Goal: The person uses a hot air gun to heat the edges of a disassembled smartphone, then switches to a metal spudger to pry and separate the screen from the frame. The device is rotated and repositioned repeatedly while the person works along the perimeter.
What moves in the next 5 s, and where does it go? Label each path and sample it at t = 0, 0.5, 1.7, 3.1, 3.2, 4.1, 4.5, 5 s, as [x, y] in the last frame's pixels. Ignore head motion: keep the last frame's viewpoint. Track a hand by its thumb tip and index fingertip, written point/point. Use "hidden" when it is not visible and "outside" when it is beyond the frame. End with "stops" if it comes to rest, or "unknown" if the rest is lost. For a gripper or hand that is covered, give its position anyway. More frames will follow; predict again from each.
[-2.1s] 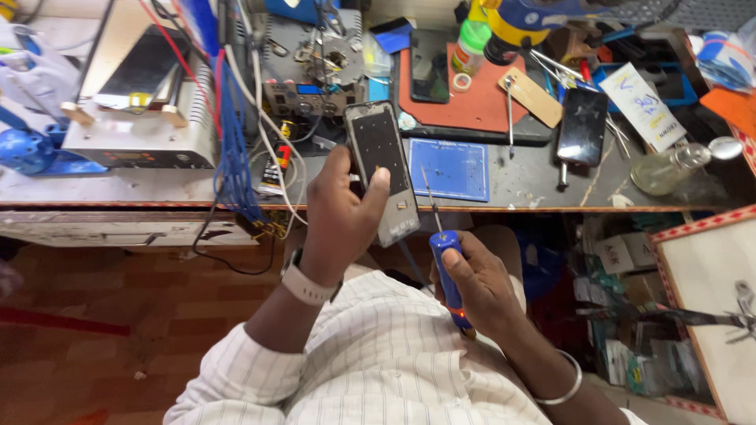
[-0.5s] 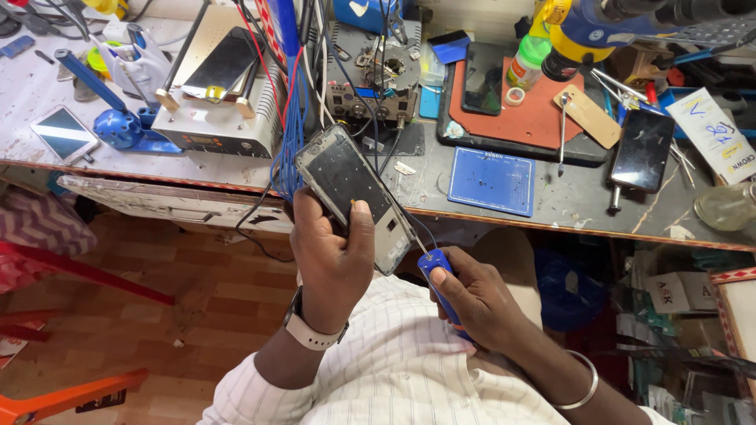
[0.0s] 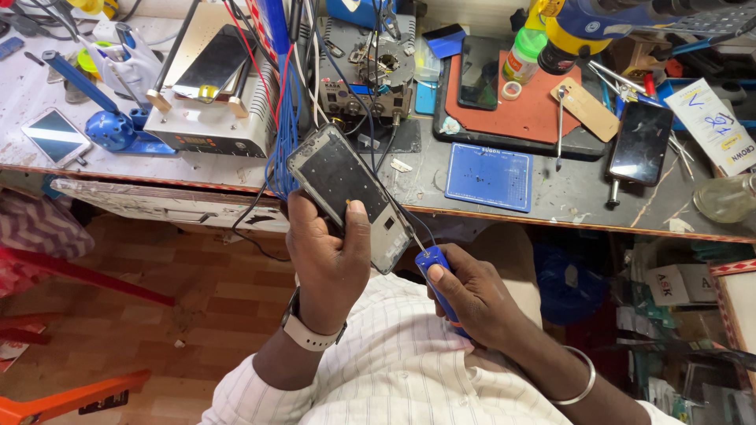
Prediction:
blue corded tool with metal tip and orange band: [444, 290] [444, 291] [445, 290] [443, 293] [443, 294] [442, 295] [443, 291] [487, 240]
left hand: [357, 205]/[335, 184] [355, 206]/[335, 184] [355, 205]/[336, 183] [348, 200]/[333, 181] [346, 198]/[330, 180] [342, 200]/[329, 179] [350, 205]/[336, 187] [333, 192]/[342, 162]
right hand: [433, 269]/[425, 273] [433, 269]/[423, 271] [434, 267]/[426, 273] [430, 271]/[421, 274] [431, 271]/[421, 275] [430, 276]/[423, 278] [430, 271]/[422, 276] [495, 239]/[497, 181]

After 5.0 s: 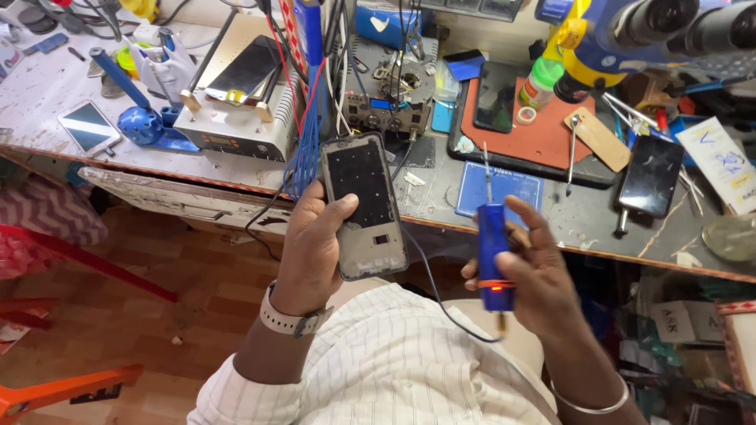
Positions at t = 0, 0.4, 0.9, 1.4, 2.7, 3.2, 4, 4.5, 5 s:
grey disassembled smartphone frame: [364, 205] [364, 203] [353, 202] [326, 207] [315, 252] [315, 248] [323, 240] [344, 247] [351, 252]
blue corded tool with metal tip and orange band: [495, 257] [536, 272] [555, 326] [546, 357] [470, 379] [468, 375] [509, 379] [515, 371] [515, 368]
left hand: [350, 198]/[361, 170] [347, 195]/[354, 166] [336, 200]/[340, 166] [325, 214]/[326, 167] [334, 252]/[315, 210] [318, 243]/[313, 204] [265, 206]/[335, 197] [289, 193]/[371, 204] [298, 197]/[376, 212]
right hand: [503, 257]/[508, 201] [547, 240]/[517, 212] [553, 336]/[541, 256] [508, 360]/[529, 289] [418, 348]/[458, 307] [417, 344]/[455, 306] [440, 354]/[477, 302] [449, 347]/[480, 294] [449, 345]/[478, 293]

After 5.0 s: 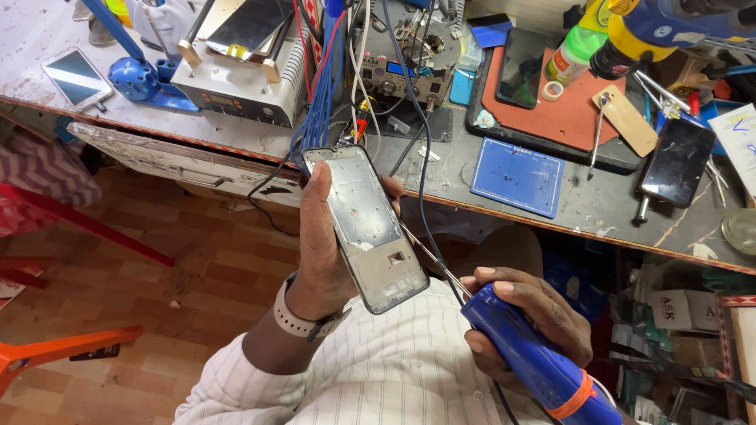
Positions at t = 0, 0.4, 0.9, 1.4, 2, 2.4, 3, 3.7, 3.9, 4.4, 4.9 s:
grey disassembled smartphone frame: [365, 229] [380, 240] [394, 264] [392, 274] [381, 277] [382, 279] [382, 281] [384, 285] [385, 287] [390, 292] [399, 299]
blue corded tool with metal tip and orange band: [535, 359] [526, 358] [531, 349] [550, 344] [606, 308] [605, 292] [611, 283] [609, 283] stops
left hand: [311, 167]/[393, 188] [330, 171]/[416, 193] [355, 182]/[415, 169] [373, 189]/[443, 183] [385, 187]/[465, 197] [386, 192]/[466, 204] [396, 194]/[479, 214] [398, 201]/[477, 221] [395, 200]/[477, 220] [404, 203]/[485, 226] [415, 215]/[494, 242]
right hand: [465, 331]/[500, 279] [459, 326]/[499, 276] [461, 311]/[508, 269] [480, 306]/[523, 261] [553, 296]/[553, 245] [564, 284]/[552, 236] [578, 276]/[555, 234] [578, 278]/[554, 234] [575, 278]/[553, 235] stops

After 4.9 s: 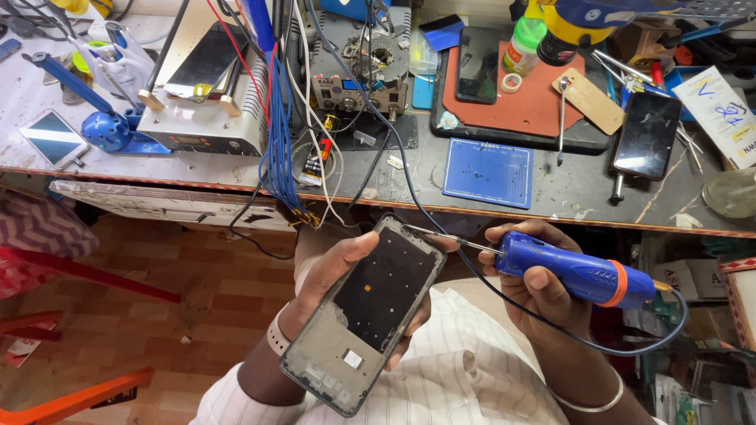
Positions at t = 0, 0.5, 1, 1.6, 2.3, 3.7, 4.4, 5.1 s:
grey disassembled smartphone frame: [365, 314] [368, 322] [371, 335] [379, 334] [372, 352] [444, 188] [460, 190] [413, 198]
blue corded tool with metal tip and orange band: [573, 270] [575, 270] [584, 256] [604, 266] [587, 227] [534, 249] [568, 186] [643, 195]
left hand: [369, 230]/[455, 244] [380, 250]/[460, 266] [399, 276]/[485, 310] [397, 265]/[485, 304] [394, 292]/[478, 326] [447, 171]/[445, 144] [481, 157]/[485, 157] [376, 185]/[399, 156]
right hand: [540, 272]/[518, 227] [540, 270]/[519, 226] [541, 255]/[522, 225] [550, 280]/[538, 236] [550, 245]/[523, 220] [500, 221]/[535, 187] [522, 168]/[544, 144] [603, 159]/[643, 140]

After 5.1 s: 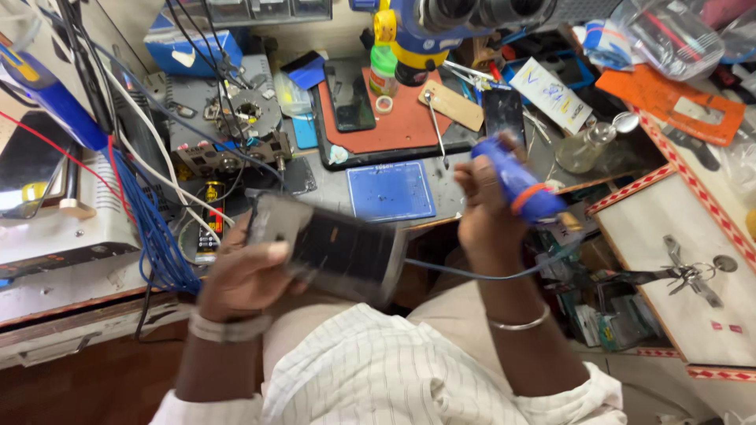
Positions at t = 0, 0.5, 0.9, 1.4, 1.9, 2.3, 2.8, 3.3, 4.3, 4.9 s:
grey disassembled smartphone frame: [326, 248] [360, 205] [348, 210] [346, 216] [348, 217] [350, 220] [351, 220] [352, 222] [351, 229] [351, 232]
blue corded tool with metal tip and orange band: [517, 181] [500, 283] [478, 306] [474, 305] [469, 299] [465, 290] [459, 282] [451, 278] [446, 275] [428, 246]
left hand: [283, 248]/[298, 210] [341, 187]/[340, 181] [330, 186]/[323, 171] [328, 188]/[327, 175] [330, 187]/[332, 176] [332, 188]/[335, 176] [335, 189]/[338, 175] [337, 191]/[340, 175] [340, 195]/[343, 177] [340, 196]/[345, 180]
right hand: [479, 160]/[502, 135] [460, 263]/[488, 228] [436, 290]/[454, 259] [432, 291]/[447, 258] [428, 286]/[441, 252] [421, 280]/[435, 245] [417, 271]/[430, 238] [412, 267]/[423, 234] [406, 261]/[417, 231] [392, 238]/[399, 205]

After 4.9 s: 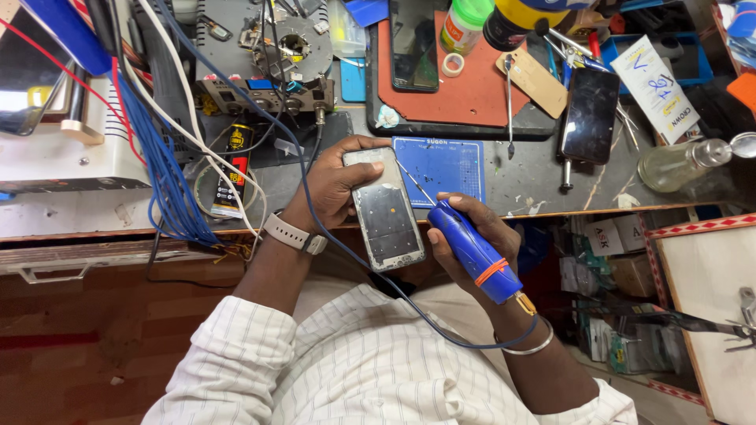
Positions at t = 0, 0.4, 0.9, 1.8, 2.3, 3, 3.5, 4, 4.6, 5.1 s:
grey disassembled smartphone frame: [384, 209] [382, 209] [378, 208] [345, 186] [195, 216] [387, 210] [390, 182] [391, 184] [391, 183] [388, 179]
blue corded tool with metal tip and orange band: [474, 250] [471, 253] [489, 237] [351, 65] [362, 70] stops
glossy black phone screen: [589, 116] [589, 116] [589, 116] [589, 116] [589, 116] [589, 116] [603, 109] [653, 81] [651, 92] [651, 92]
thin metal spudger: hidden hidden hidden hidden hidden hidden hidden hidden [572, 53] [609, 74]
left hand: [380, 167]/[389, 147] [374, 167]/[383, 148] [372, 164]/[380, 144] [321, 167]/[298, 142] [193, 223]/[130, 186] [360, 191]/[333, 145] [376, 158]/[362, 128] stops
right hand: [432, 231]/[451, 196] [429, 231]/[449, 201] [446, 217]/[473, 183] [349, 59]/[325, 15] [449, 129]/[456, 105] [542, 171]/[597, 159] [583, 135]/[624, 129] [621, 99]/[669, 91] [582, 76]/[575, 68] [652, 88]/[658, 78]

